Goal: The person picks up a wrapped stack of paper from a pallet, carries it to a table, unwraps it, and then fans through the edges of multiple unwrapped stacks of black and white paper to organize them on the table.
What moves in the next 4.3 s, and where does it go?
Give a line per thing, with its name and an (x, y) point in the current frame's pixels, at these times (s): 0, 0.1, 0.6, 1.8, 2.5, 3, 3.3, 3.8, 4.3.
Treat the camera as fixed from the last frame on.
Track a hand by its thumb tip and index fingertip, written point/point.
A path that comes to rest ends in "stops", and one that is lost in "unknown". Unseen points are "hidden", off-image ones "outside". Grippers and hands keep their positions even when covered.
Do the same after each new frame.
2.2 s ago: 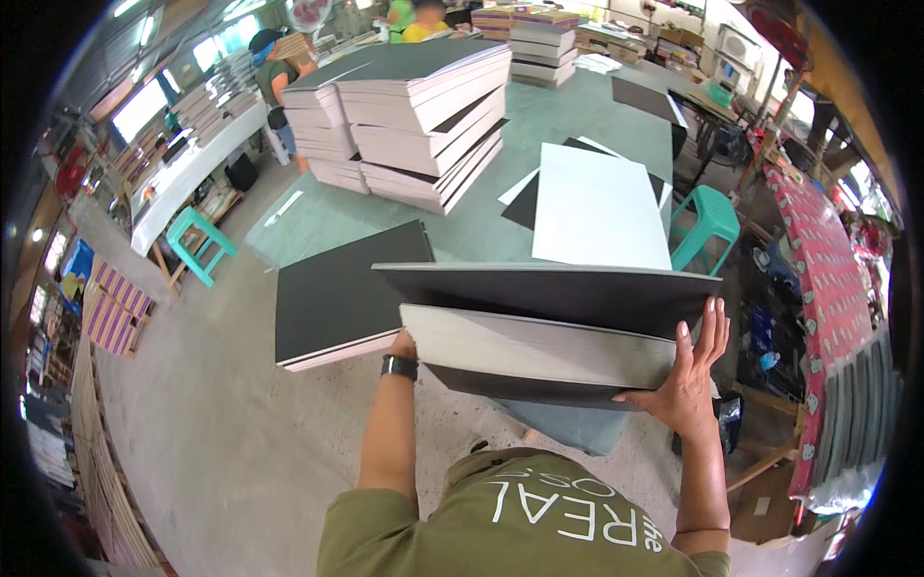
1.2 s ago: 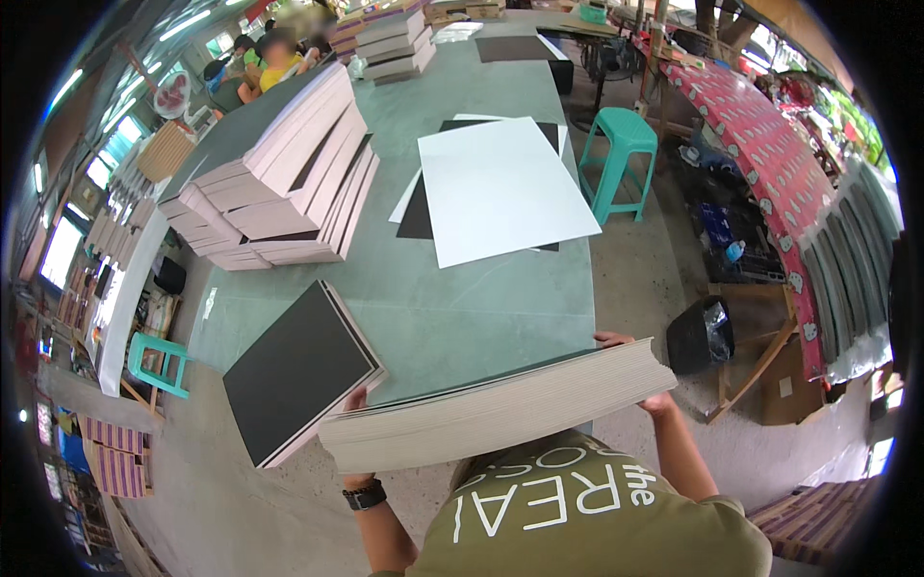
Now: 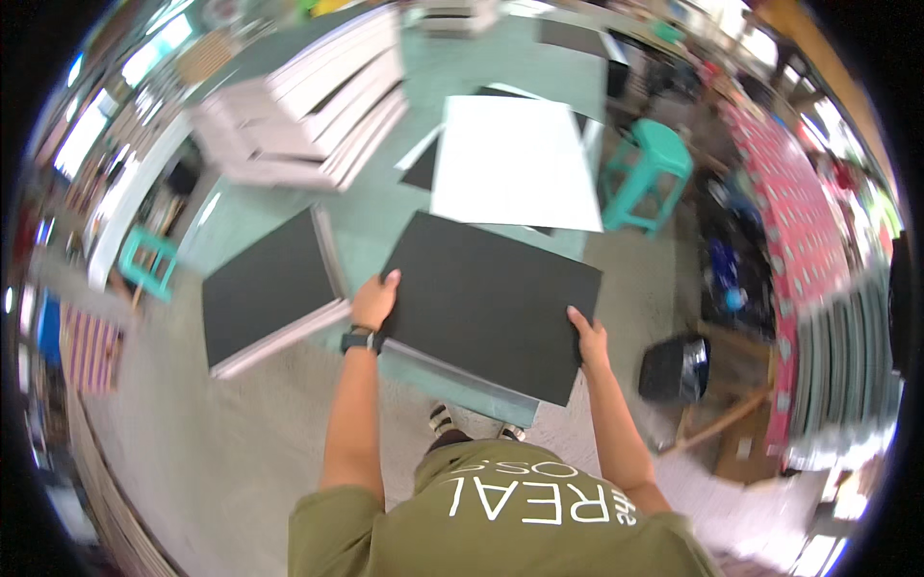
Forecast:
thick stack of black boards: (270, 290) (270, 290) (270, 290) (243, 250) (228, 226) stops
left hand: (399, 266)/(387, 278) (408, 267)/(394, 279) (223, 288)/(218, 302) (195, 284)/(194, 265) (243, 213)/(239, 202) stops
right hand: (575, 309)/(578, 313) (581, 310)/(582, 314) (383, 249)/(405, 228) (302, 261)/(318, 223) (289, 258)/(312, 205) (295, 267)/(311, 215) (288, 256)/(315, 211) (291, 256)/(312, 213) (285, 248)/(309, 207)

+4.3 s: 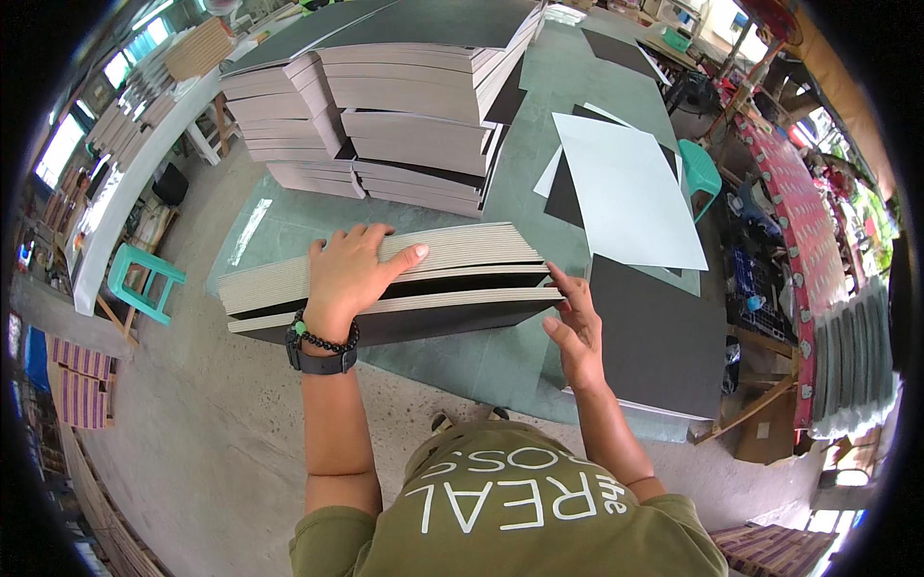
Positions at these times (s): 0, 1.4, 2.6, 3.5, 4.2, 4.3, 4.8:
thick stack of black boards: (400, 284) (393, 288) (390, 287) (388, 283) (391, 282) (385, 283) (383, 296)
right hand: (543, 324)/(550, 265) (544, 300)/(536, 251) (541, 284)/(527, 235) (538, 277)/(520, 234) (538, 256)/(510, 222) (536, 249)/(509, 223) (486, 192)/(494, 181)

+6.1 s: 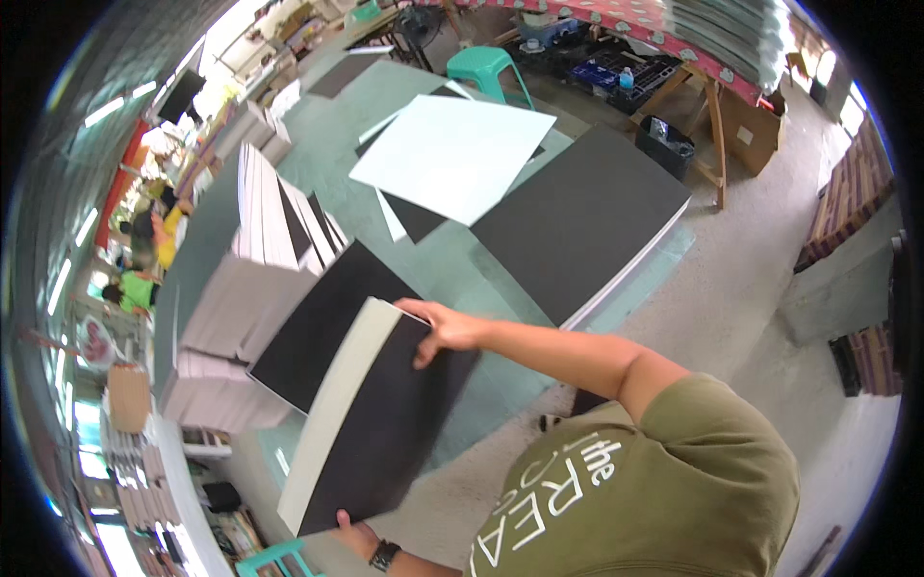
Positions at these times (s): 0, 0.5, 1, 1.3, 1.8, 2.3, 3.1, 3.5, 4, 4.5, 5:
thick stack of black boards: (375, 418) (520, 231) (577, 243) (589, 210) (585, 211) (582, 174) stops
thin bunch of black boards: (318, 325) (318, 325) (318, 325) (318, 325) (318, 325) (343, 353) (418, 353) hidden hidden hidden hidden
left hand: (339, 513)/(316, 506) (395, 159)/(383, 155) (532, 140)/(514, 137) (481, 215)/(468, 210) (546, 253)/(518, 247) (479, 442)/(465, 434) outside outside outside outside outside
right hand: (423, 366)/(387, 323) (648, 256)/(631, 245) (696, 254)/(692, 256) (675, 168)/(658, 159) (639, 167)/(621, 155) (394, 251)/(394, 228) (387, 315)/(379, 289) outside outside outside unknown

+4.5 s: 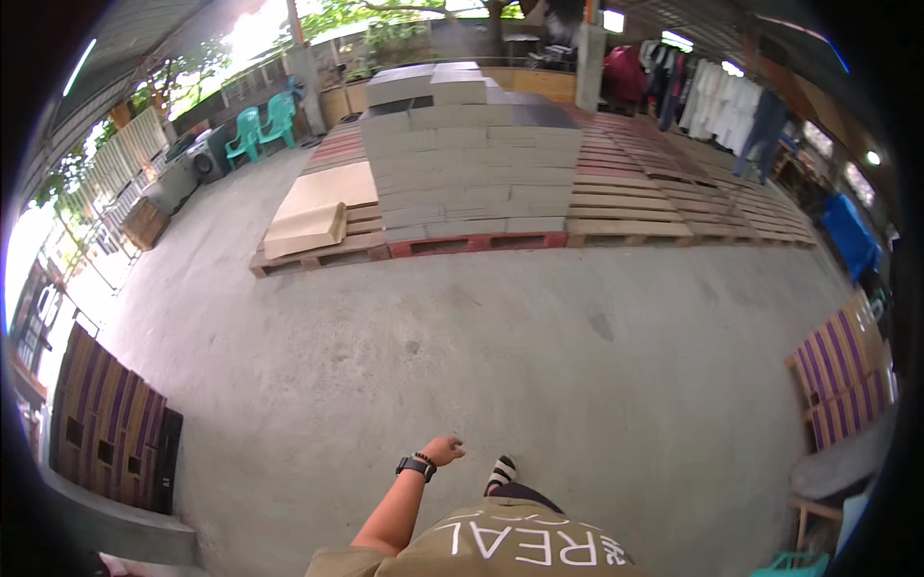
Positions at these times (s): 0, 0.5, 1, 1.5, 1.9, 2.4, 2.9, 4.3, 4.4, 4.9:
thick stack of black boards: (543, 117) (543, 117) (543, 117) (543, 117) (543, 117) (557, 118) (556, 123) (571, 161) (572, 164) (605, 233)
left hand: (463, 456)/(459, 446) (424, 390)/(424, 395) (510, 224)/(510, 226) (530, 182)/(526, 183) (534, 167)/(523, 160) (551, 167)/(543, 170) (550, 166)/(552, 176) (581, 208)/(570, 210) (584, 212)/(572, 215) (644, 294)/(623, 300)
right hand: (617, 541)/(613, 546) (565, 191)/(560, 193) (631, 99)/(632, 102) (613, 100)/(617, 102) (611, 150)/(613, 152) (577, 130)/(572, 142) (578, 140)/(569, 152) (545, 155)/(547, 167) (545, 158)/(547, 170) (533, 219)/(539, 234)

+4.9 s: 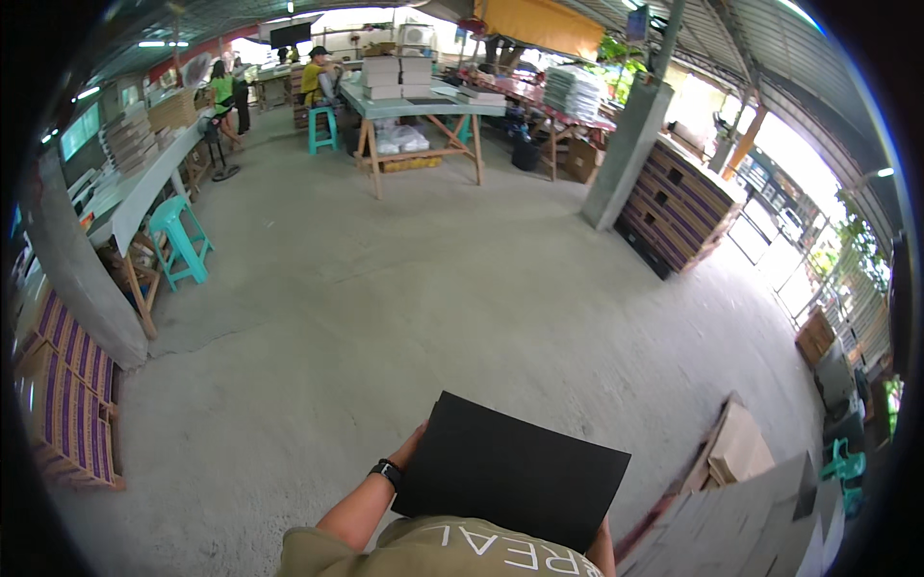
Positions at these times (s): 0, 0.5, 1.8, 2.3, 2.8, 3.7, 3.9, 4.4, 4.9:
thick stack of black boards: (513, 473) (475, 285) (446, 122) (433, 84) (430, 84) (434, 59) (433, 65) (436, 67) (446, 57)
left hand: (426, 421)/(447, 426) (393, 285)/(411, 291) (409, 136)/(414, 143) (401, 92)/(405, 98) (403, 94)/(405, 100) (404, 75)/(396, 75) (403, 82)/(395, 83) (401, 81)/(390, 83) (434, 68)/(427, 70)
right hand: (597, 495)/(576, 494) (543, 291)/(528, 298) (482, 125)/(475, 136) (462, 91)/(455, 100) (450, 96)/(451, 100) (452, 74)/(451, 77) (449, 80)/(449, 80) (450, 85)/(449, 84) (457, 74)/(457, 71)

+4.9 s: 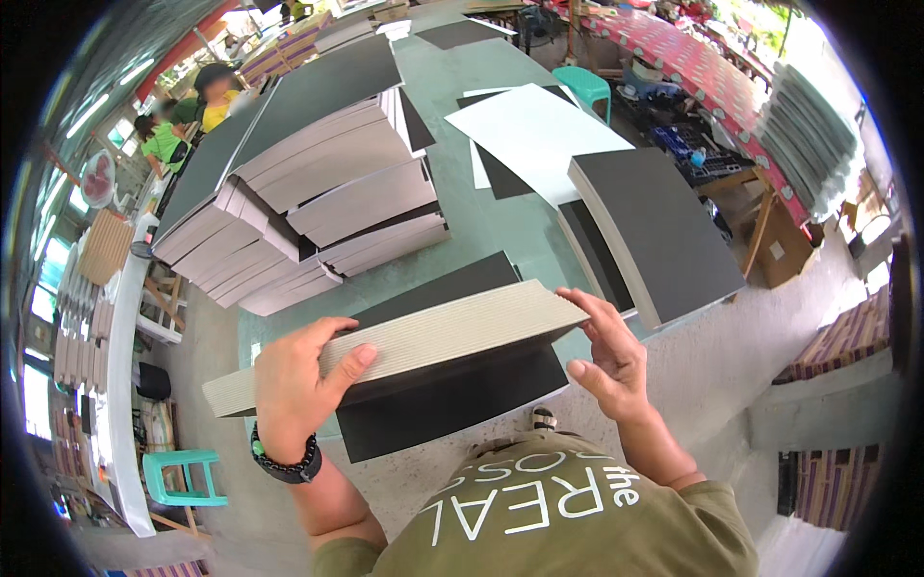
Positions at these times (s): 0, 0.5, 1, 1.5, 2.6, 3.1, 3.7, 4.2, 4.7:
left hand: (374, 347)/(348, 328) (378, 339)/(346, 340) (380, 344)/(345, 341) (370, 334)/(346, 338) (354, 308)/(348, 319) (349, 303)/(344, 321) (349, 300)/(343, 322) (349, 297)/(342, 312) (378, 389)/(341, 322)
right hand: (566, 361)/(573, 290) (563, 386)/(583, 309) (575, 399)/(581, 303) (599, 389)/(582, 301) (576, 368)/(571, 296) (584, 352)/(551, 260) (580, 361)/(549, 271) (563, 357)/(547, 270) (538, 353)/(517, 252)

